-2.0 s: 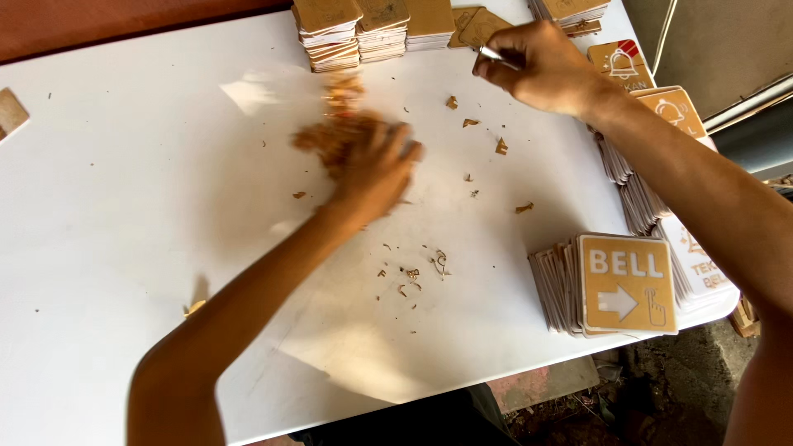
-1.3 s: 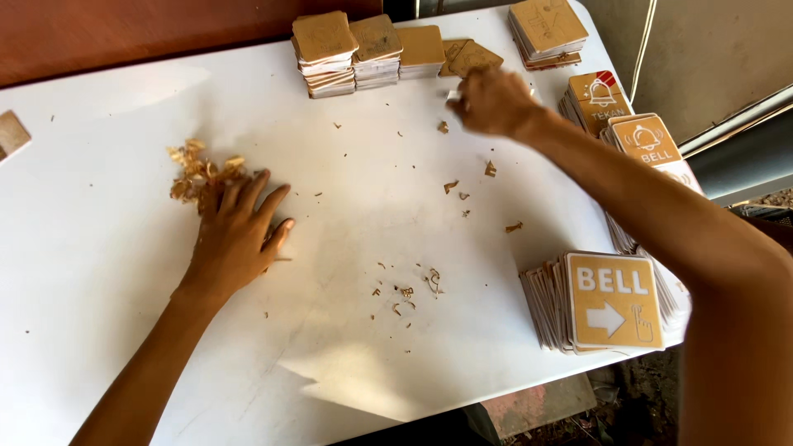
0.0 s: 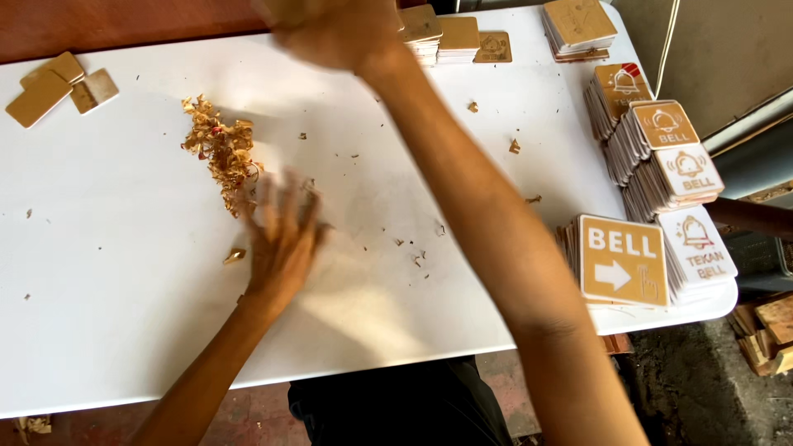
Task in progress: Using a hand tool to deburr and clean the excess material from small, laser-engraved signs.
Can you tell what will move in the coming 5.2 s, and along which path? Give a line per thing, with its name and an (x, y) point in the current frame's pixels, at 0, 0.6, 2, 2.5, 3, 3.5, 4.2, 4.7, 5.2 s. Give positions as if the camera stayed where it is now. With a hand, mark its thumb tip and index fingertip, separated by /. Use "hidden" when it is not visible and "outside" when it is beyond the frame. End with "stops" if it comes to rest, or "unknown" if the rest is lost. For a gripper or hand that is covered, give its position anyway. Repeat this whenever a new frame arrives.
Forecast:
small brown bell sign: (431, 95) (333, 173) (364, 130) (385, 161) (392, 171) (389, 168) stops
silver craft knife: (441, 71) (349, 149) (464, 193) (418, 166) hidden hidden hidden hidden hidden
left hand: (332, 234)/(328, 197) (289, 161)/(322, 133) (324, 111)/(359, 80) (352, 145)/(386, 127) (362, 156)/(397, 141) (359, 154)/(393, 144) stops

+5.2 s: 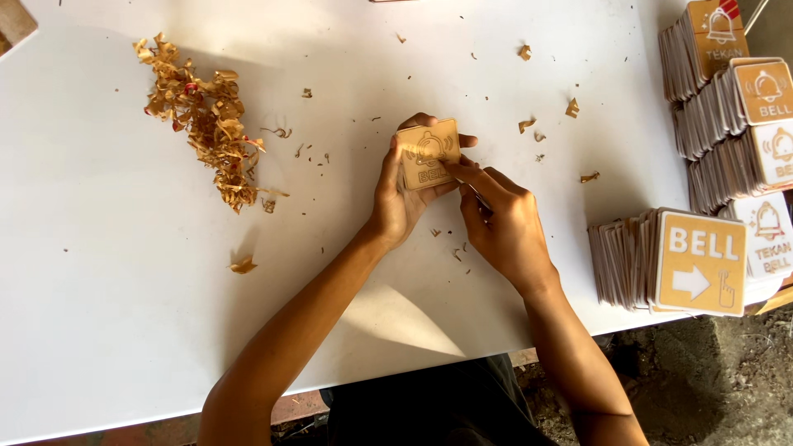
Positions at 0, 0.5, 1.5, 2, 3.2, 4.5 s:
right hand: (470, 189)/(452, 171) (475, 190)/(454, 174) (466, 188)/(445, 168) (468, 187)/(447, 168) (489, 189)/(477, 165) (464, 200)/(438, 177)

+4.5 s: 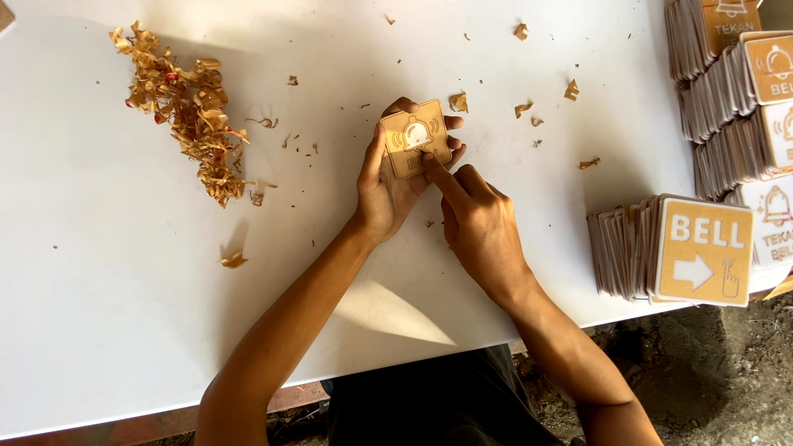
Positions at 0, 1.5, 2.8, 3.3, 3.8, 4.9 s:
left hand: (377, 123)/(414, 109) (371, 131)/(406, 112) (368, 129)/(404, 108) (366, 126)/(399, 105) (360, 122)/(393, 106) (359, 123)/(393, 108)
right hand: (455, 190)/(428, 167) (447, 188)/(426, 166) (476, 174)/(456, 133) (445, 194)/(421, 181) (443, 195)/(418, 178) (438, 195)/(412, 170)

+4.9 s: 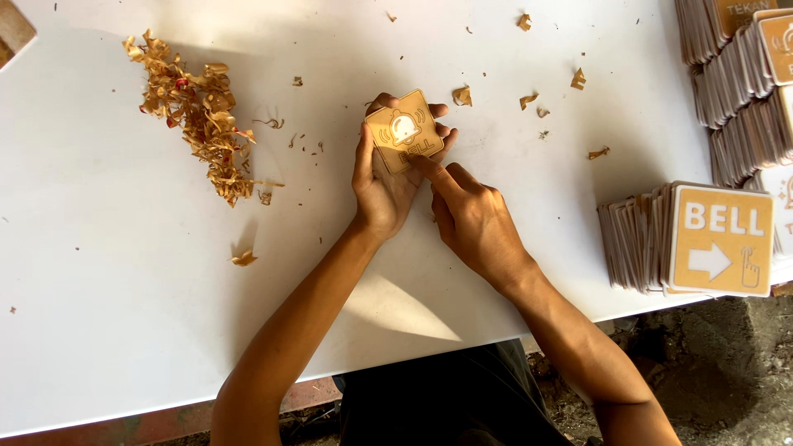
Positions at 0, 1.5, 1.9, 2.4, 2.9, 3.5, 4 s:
small brown bell sign: (404, 131) (401, 130) (403, 132) (402, 130) (408, 137) (417, 137) (438, 147)
left hand: (361, 121)/(393, 104) (358, 121)/(391, 99) (359, 120)/(393, 99) (359, 120)/(391, 104) (365, 124)/(403, 108) (375, 129)/(412, 107) (400, 139)/(442, 123)
right hand: (441, 190)/(415, 166) (447, 191)/(427, 164) (450, 181)/(427, 168) (445, 187)/(423, 168) (446, 186)/(420, 161) (439, 182)/(439, 158) (447, 175)/(450, 169)

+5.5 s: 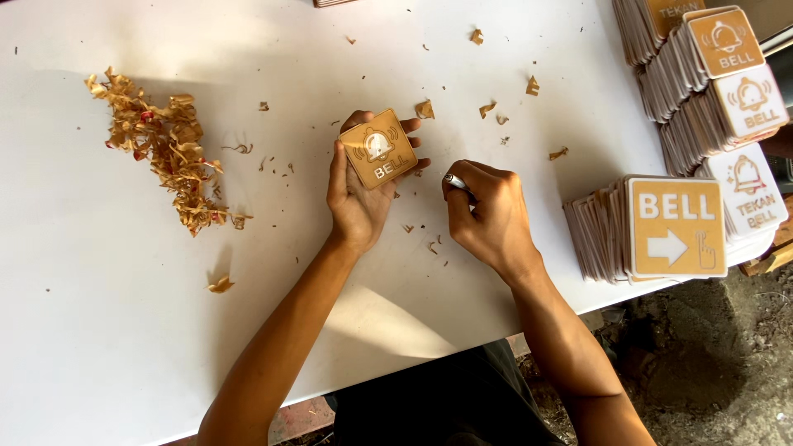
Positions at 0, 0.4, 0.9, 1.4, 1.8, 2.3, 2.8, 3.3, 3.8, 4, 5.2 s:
small brown bell sign: (378, 149) (387, 152) (369, 102) (411, 27) (419, 34) (447, 68) (456, 85) (455, 87) (460, 88) (462, 91) (356, 158)
silver craft knife: (458, 183) (454, 187) (451, 202) (414, 275) (437, 249) (483, 231) (491, 232) (490, 232) (493, 233) (492, 232) (477, 151)
torn strip of brown paper: hidden hidden hidden hidden hidden (400, 247) (410, 243) (410, 242) (412, 242) (417, 248) (469, 156)
left hand: (333, 140)/(366, 116) (338, 146)/(379, 122) (286, 122)/(348, 71) (299, 63)/outside (306, 68)/outside (336, 94)/(422, 10) (339, 102)/(440, 33) (341, 103)/(441, 37) (346, 100)/(446, 34) (349, 103)/(449, 37) (343, 164)/(352, 116)
right hand: (461, 191)/(449, 201) (457, 195)/(448, 197) (421, 203)/(455, 219) (388, 287)/(384, 270) (396, 280)/(416, 268) (442, 261)/(477, 255) (444, 261)/(483, 256) (443, 261)/(480, 257) (446, 263)/(485, 256) (449, 257)/(485, 257) (480, 167)/(489, 176)

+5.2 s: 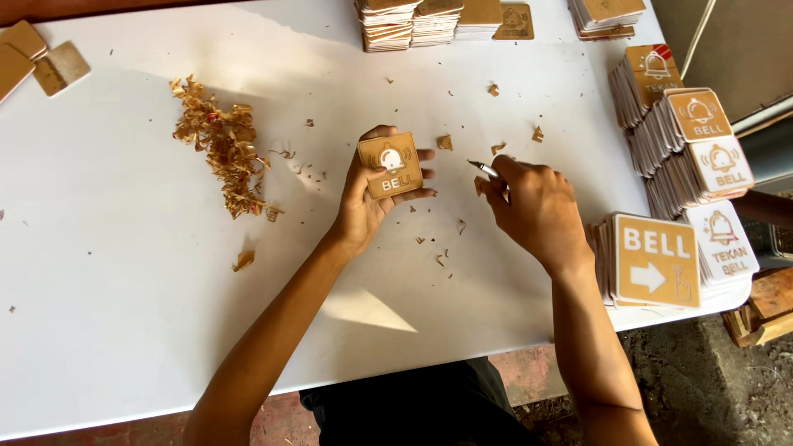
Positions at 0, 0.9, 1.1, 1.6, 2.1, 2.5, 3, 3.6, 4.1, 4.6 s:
small brown bell sign: (390, 165) (464, 126) (493, 161) (505, 160) (438, 192) (89, 74) (58, 85) (57, 79) stops
silver craft knife: (491, 173) (491, 165) (546, 186) (564, 181) (526, 183) (528, 200) (509, 104) outside (488, 0) (495, 1)
torn strip of brown paper: (481, 186) (459, 201) (460, 201) (462, 202) (465, 202) stops
left hand: (380, 167)/(392, 131) (440, 151)/(463, 119) (492, 196)/(502, 155) (499, 158)/(497, 119) (439, 165)/(440, 147) (102, 102)/(88, 68) (76, 113)/(52, 66) (71, 107)/(36, 58) (68, 109)/(43, 78) (66, 107)/(51, 83)
right hand: (492, 188)/(499, 196) (487, 173)/(489, 155) (520, 166)/(514, 165) (521, 158)/(520, 169) (500, 162)/(492, 162) (498, 173)/(490, 176) (501, 113)/(506, 125) (502, 21)/outside (486, 35)/outside (494, 20)/outside

